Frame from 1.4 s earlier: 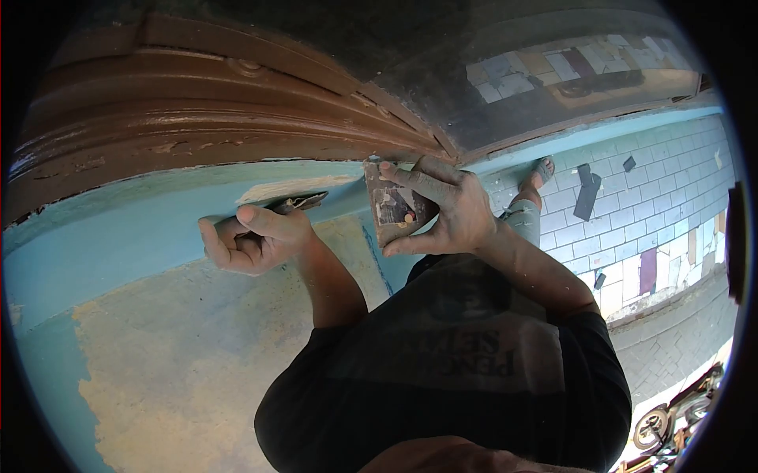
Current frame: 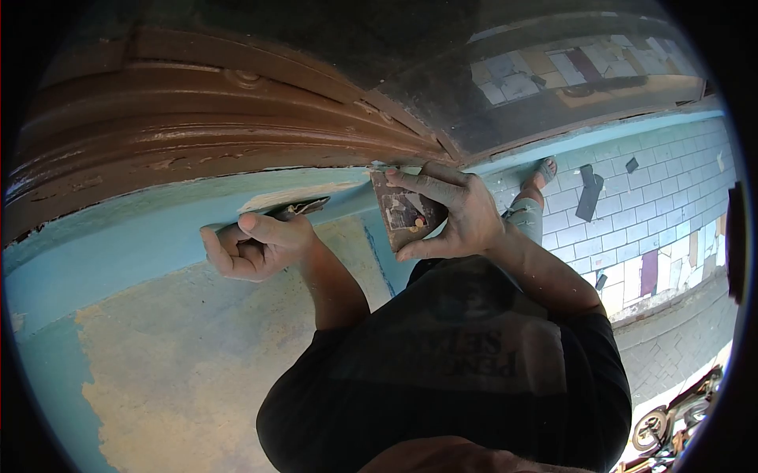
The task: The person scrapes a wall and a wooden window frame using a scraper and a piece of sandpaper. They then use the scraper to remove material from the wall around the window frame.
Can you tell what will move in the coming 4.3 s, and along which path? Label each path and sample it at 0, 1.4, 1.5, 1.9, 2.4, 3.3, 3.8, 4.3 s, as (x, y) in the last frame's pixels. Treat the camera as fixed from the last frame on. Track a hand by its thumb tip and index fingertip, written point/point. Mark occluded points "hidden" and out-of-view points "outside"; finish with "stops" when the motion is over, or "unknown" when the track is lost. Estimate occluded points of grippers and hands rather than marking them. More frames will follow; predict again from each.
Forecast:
right hand: (403, 261)/(395, 174) (399, 267)/(390, 174) (398, 267)/(389, 172) (398, 263)/(390, 174) (393, 256)/(393, 170) (398, 263)/(392, 173) (388, 267)/(389, 177) (391, 266)/(386, 174)

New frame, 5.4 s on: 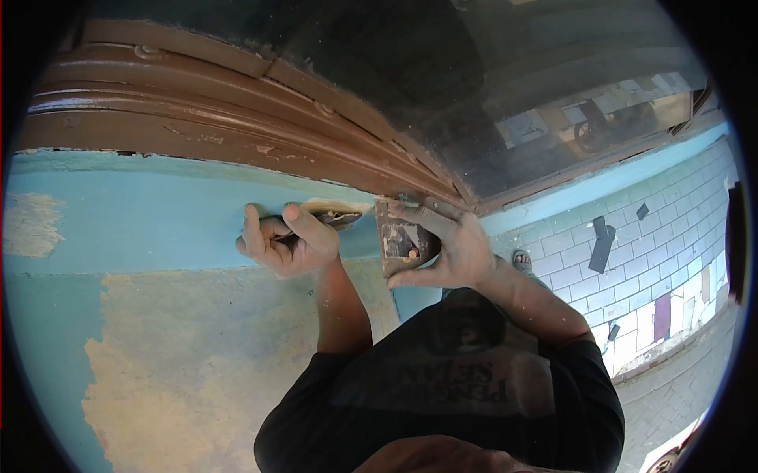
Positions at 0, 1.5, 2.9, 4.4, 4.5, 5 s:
right hand: (398, 287)/(401, 206) (392, 281)/(393, 200) (387, 286)/(384, 197) (389, 280)/(395, 203) (396, 276)/(405, 200) (405, 279)/(408, 208)

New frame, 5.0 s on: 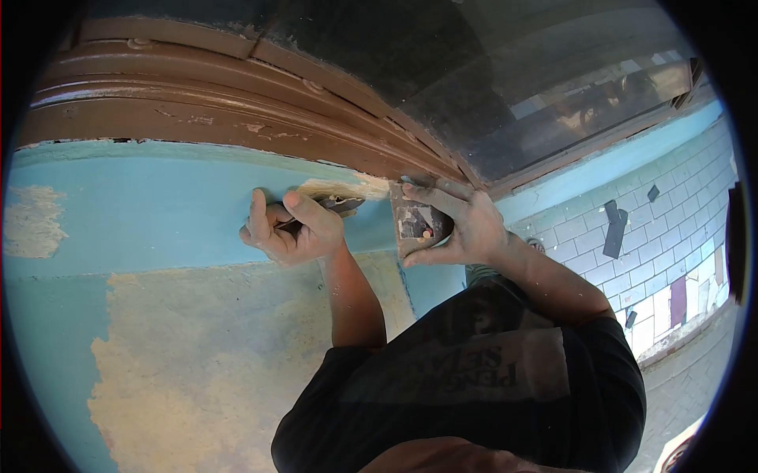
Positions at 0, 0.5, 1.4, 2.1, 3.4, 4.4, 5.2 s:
wide metal scraper with green-grey handle: (431, 225) (429, 221) (438, 225) (432, 220) (408, 217) (403, 216) (375, 209)
folded dark sandpaper: (328, 206) (329, 204) (329, 204) (330, 204) (328, 207) (327, 209) (293, 218)
right hand: (413, 265)/(412, 190) (409, 263)/(412, 186) (418, 266)/(418, 193) (416, 265)/(413, 187) (392, 270)/(384, 178) (384, 268)/(374, 175) (362, 266)/(351, 164)

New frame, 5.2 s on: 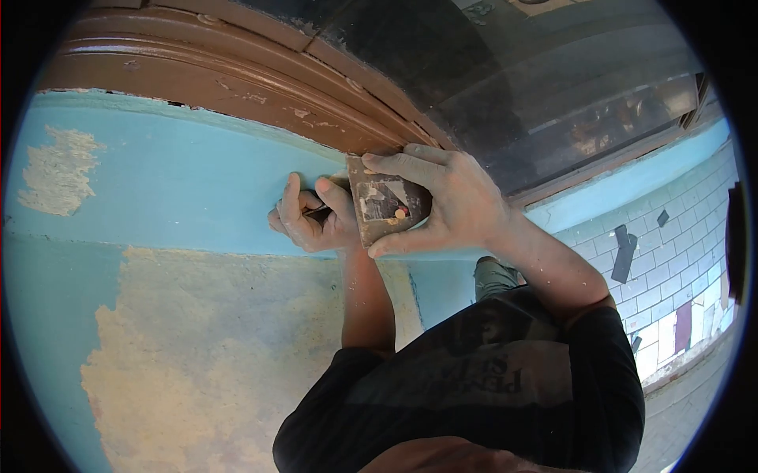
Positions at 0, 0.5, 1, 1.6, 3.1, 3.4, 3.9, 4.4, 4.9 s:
wide metal scraper with green-grey handle: (400, 202) (413, 210) (415, 219) (430, 219) (409, 206) (414, 207) (416, 206) (417, 208) (398, 199)
folded dark sandpaper: (322, 206) (352, 195) (353, 194) (355, 199) (348, 194) (350, 194) (354, 196) (352, 194) (320, 207)
right hand: (383, 255)/(381, 160) (399, 262)/(396, 172) (399, 264)/(402, 178) (408, 261)/(409, 175) (393, 258)/(392, 169) (401, 258)/(399, 172) (399, 258)/(396, 169) (399, 259)/(390, 171) (385, 252)/(380, 159)

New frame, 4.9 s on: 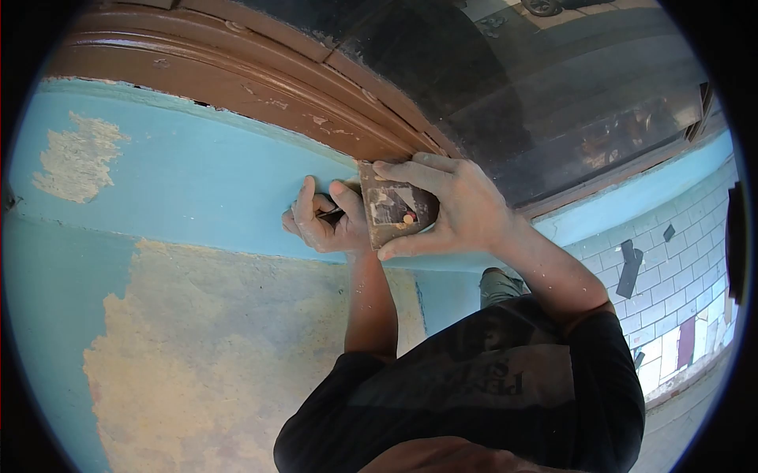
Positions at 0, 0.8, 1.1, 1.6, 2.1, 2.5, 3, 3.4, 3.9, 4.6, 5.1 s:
wide metal scraper with green-grey handle: (407, 206) (397, 202) (390, 199) (382, 197) (357, 182) (372, 191) (386, 192) (378, 187) (369, 185) (399, 205) (428, 213)
folded dark sandpaper: (333, 210) (331, 212) (332, 213) (329, 209) (328, 211) (327, 213) (331, 211) (326, 213) (323, 209) (330, 211) (360, 208)
left hand: (333, 182)/(309, 181) (335, 180)/(308, 178) (340, 179)/(314, 177) (344, 185)/(317, 176) (338, 203)/(311, 179) (356, 192)/(319, 177) (353, 204)/(319, 177) (359, 192)/(319, 179) (344, 186)/(321, 180) (334, 181)/(316, 180) (335, 185)/(311, 178)
right hand: (393, 255)/(392, 167) (375, 256)/(376, 162) (368, 253)/(372, 159) (357, 251)/(361, 155) (338, 244)/(341, 139) (349, 252)/(351, 151) (368, 246)/(368, 152) (361, 245)/(357, 147) (356, 244)/(348, 144) (380, 258)/(383, 168) (409, 258)/(405, 187)

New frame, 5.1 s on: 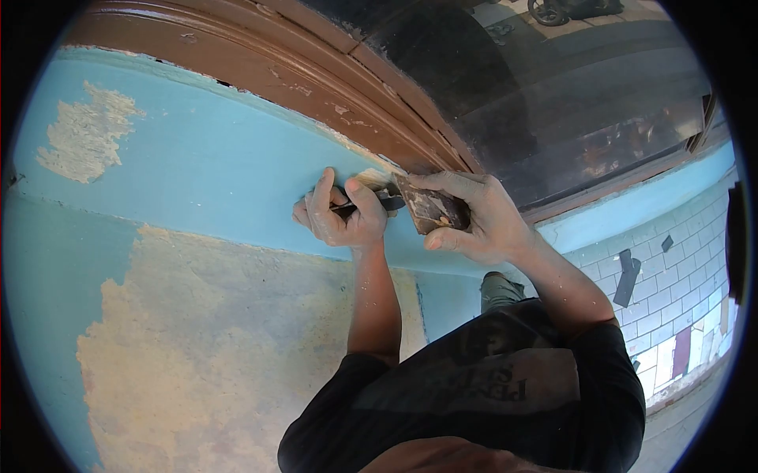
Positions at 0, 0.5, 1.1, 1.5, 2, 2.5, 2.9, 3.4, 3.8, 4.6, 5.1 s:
wide metal scraper with green-grey handle: (442, 208) (432, 212) (423, 208) (429, 203) (409, 180) (443, 192) (460, 200) (416, 203) (432, 208) (424, 202) (422, 201)
folded dark sandpaper: (373, 201) (373, 200) (355, 229) (352, 233) (350, 228) (320, 207) (320, 206) (325, 204) stops
left hand: (350, 177)/(325, 170) (347, 179)/(327, 172) (335, 200)/(310, 188) (340, 202)/(311, 187) (327, 202)/(309, 190) (275, 189)/(261, 179) (275, 190)/(258, 182) stops
right hand: (422, 251)/(419, 183) (407, 257)/(417, 176) (407, 240)/(420, 172) (418, 195)/(433, 198) (396, 173)/(423, 178) (432, 176)/(448, 189) (447, 203)/(450, 167) (415, 224)/(391, 164) (424, 227)/(402, 170) (417, 222)/(393, 165) (418, 218)/(392, 163)

